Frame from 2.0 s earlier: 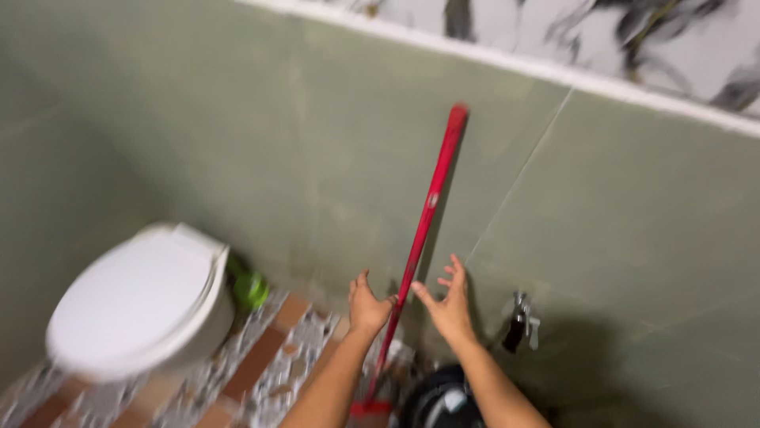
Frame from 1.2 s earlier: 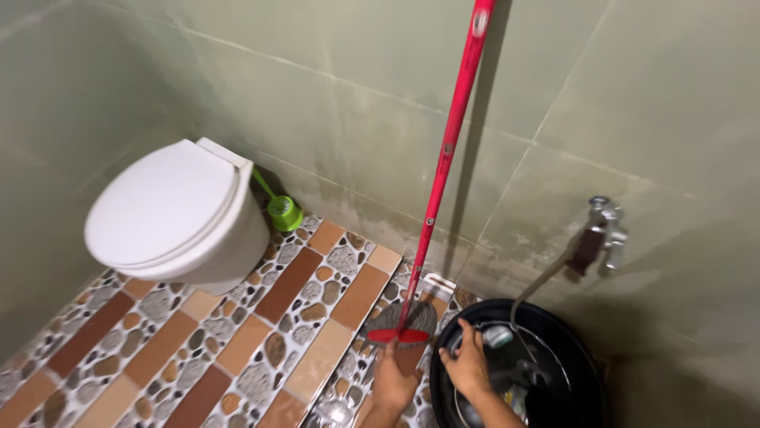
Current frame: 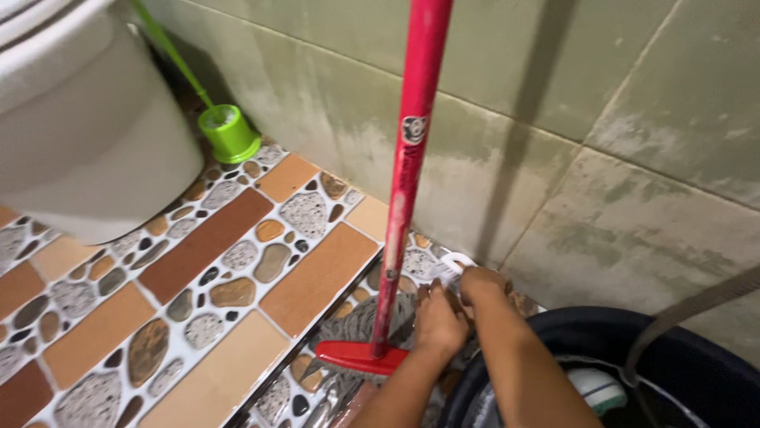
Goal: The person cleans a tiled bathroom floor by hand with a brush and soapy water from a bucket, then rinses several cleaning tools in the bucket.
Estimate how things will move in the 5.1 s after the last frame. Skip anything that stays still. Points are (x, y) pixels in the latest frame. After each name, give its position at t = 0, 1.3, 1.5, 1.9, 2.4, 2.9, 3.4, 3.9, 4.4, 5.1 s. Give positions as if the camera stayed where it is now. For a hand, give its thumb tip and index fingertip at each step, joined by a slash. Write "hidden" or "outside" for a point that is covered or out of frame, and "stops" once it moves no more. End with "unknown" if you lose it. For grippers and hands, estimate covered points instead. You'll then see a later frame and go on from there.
white scrub brush: (455, 267) outside outside outside outside outside outside outside outside outside
black plastic water dipper: hidden outside outside outside outside outside outside (144, 427) outside (157, 374)
left hand: (459, 313)/(434, 276) outside outside outside/(519, 417) outside/(503, 413) outside/(513, 418) (449, 401)/(458, 380) outside outside outside
right hand: (466, 300)/(471, 280) outside outside outside outside outside outside outside/(191, 413) outside (143, 427)/(163, 403)

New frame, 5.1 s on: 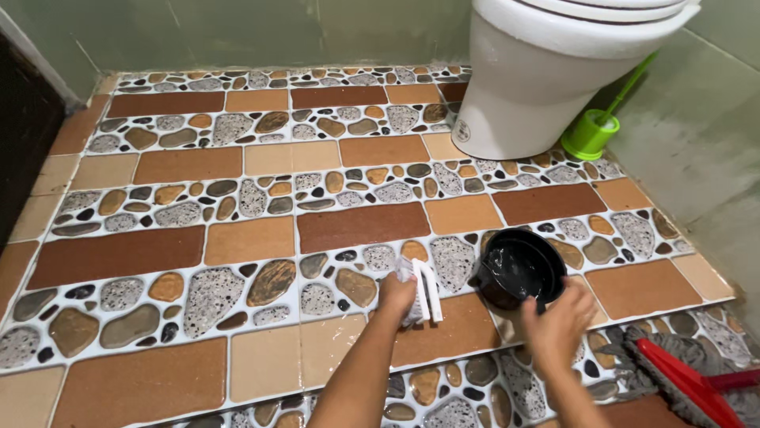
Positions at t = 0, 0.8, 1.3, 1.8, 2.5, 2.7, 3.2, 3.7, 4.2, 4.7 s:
white scrub brush: (419, 291) (391, 259) (372, 241) (317, 240) (284, 275) (281, 341) (345, 341) (348, 360) (297, 414) (299, 404)
left hand: (414, 278)/(400, 276) (295, 323)/(265, 294) (257, 355)/(232, 325) (251, 356)/(224, 331) (240, 359)/(222, 339) (238, 357)/(226, 337) (303, 405)/(292, 370) outside outside outside
right hand: (536, 301)/(552, 296) (392, 268)/(400, 280) (366, 262)/(379, 246) (317, 261)/(327, 244) (291, 301)/(296, 266) (304, 354)/(294, 319) (364, 359)/(362, 332) (372, 378)/(366, 349) outside/(311, 406) (310, 426)/(313, 397)

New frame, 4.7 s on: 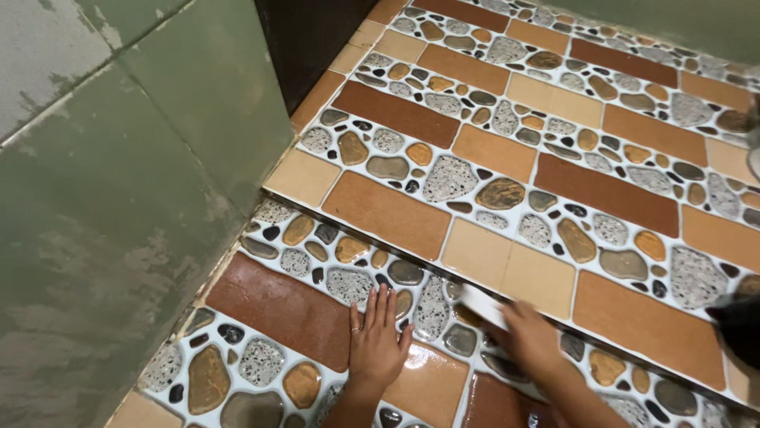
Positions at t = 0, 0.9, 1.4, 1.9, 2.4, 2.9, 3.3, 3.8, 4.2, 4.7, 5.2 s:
white scrub brush: (484, 307) (350, 280) (251, 347) (198, 338) (262, 228) (219, 315) (267, 232) (281, 237) (356, 242) (241, 337) (353, 252)
left hand: (411, 324)/(390, 290) (261, 367)/(232, 345) (232, 389)/(204, 365) (199, 408)/(149, 403) (191, 408)/(155, 390) (197, 406)/(158, 387) (214, 403)/(194, 375) (219, 397)/(193, 371) (220, 395)/(198, 371) (199, 403)/(173, 383) (180, 400)/(158, 390)
right hand: (488, 328)/(498, 309) (358, 282)/(370, 274) (275, 361)/(282, 335) (216, 361)/(225, 332) (258, 252)/(275, 220) (241, 334)/(251, 312) (276, 246)/(284, 225) (289, 253)/(303, 235) (370, 263)/(372, 241) (255, 363)/(267, 335) (344, 279)/(364, 258)

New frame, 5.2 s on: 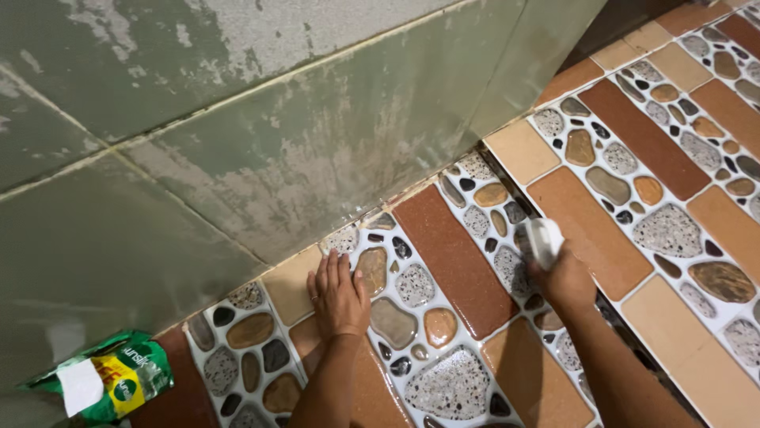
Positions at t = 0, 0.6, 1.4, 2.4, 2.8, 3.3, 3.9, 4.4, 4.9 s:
white scrub brush: (544, 244) (488, 279) (529, 318) (645, 395) outside outside outside outside outside
left hand: (358, 273)/(344, 255) (370, 271)/(356, 252) (431, 296)/(423, 267) (524, 378)/(533, 347) (541, 387)/(547, 356) outside/(603, 427) outside outside outside
right hand: (523, 262)/(548, 255) (485, 302)/(507, 297) (524, 347)/(549, 346) (634, 418)/(665, 420) outside outside outside outside outside

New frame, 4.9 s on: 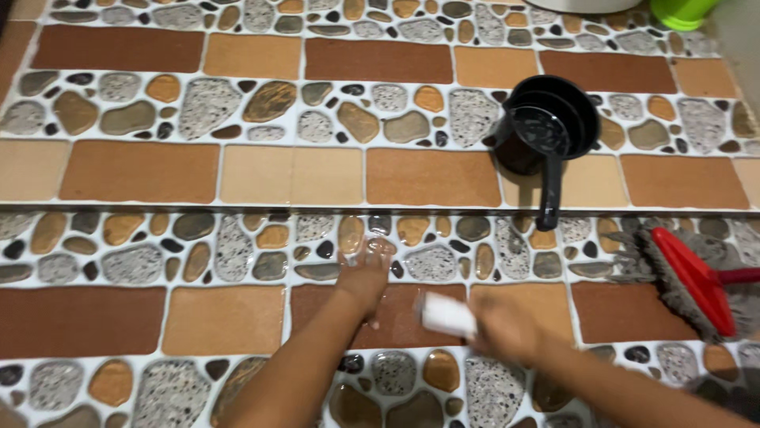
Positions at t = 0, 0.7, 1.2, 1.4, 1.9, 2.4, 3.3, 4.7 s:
white scrub brush: (448, 315) (514, 266) (547, 282) (567, 233) (575, 326) (536, 281) (569, 233) (427, 225)
left hand: (368, 327)/(389, 247) (424, 341)/(457, 262) (486, 341)/(497, 260) (485, 316)/(497, 258) (501, 336)/(508, 254) (494, 329)/(502, 249) (422, 305)/(426, 231) (282, 314)/(291, 242)
right hand: (472, 341)/(470, 315) (533, 295)/(541, 272) (562, 307)/(561, 268) (577, 259)/(587, 228) (603, 329)/(581, 308) (554, 306)/(567, 265) (564, 260)/(592, 236) (439, 244)/(430, 223)

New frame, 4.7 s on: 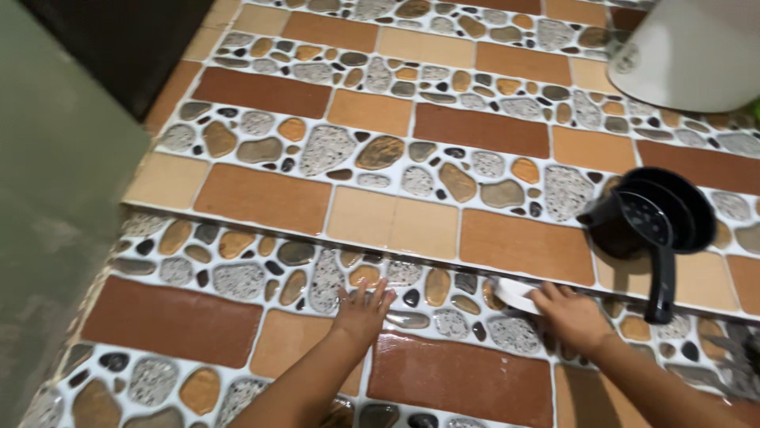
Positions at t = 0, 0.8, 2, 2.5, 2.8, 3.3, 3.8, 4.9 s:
white scrub brush: (519, 296) (610, 327) (533, 311) (557, 325) (537, 335) (521, 313) (445, 308) (250, 242)
left hand: (364, 358)/(383, 286) (384, 352)/(396, 288) (427, 361)/(459, 288) (424, 356)/(459, 290) (423, 364)/(456, 288) (424, 358)/(455, 288) (327, 325)/(353, 285) outside/(117, 372)
right hand: (531, 319)/(522, 295) (621, 340)/(625, 336) (549, 338)/(544, 313) (579, 327)/(568, 335) (558, 366)/(544, 342) (546, 341)/(536, 310) (467, 327)/(459, 304) (263, 258)/(255, 235)

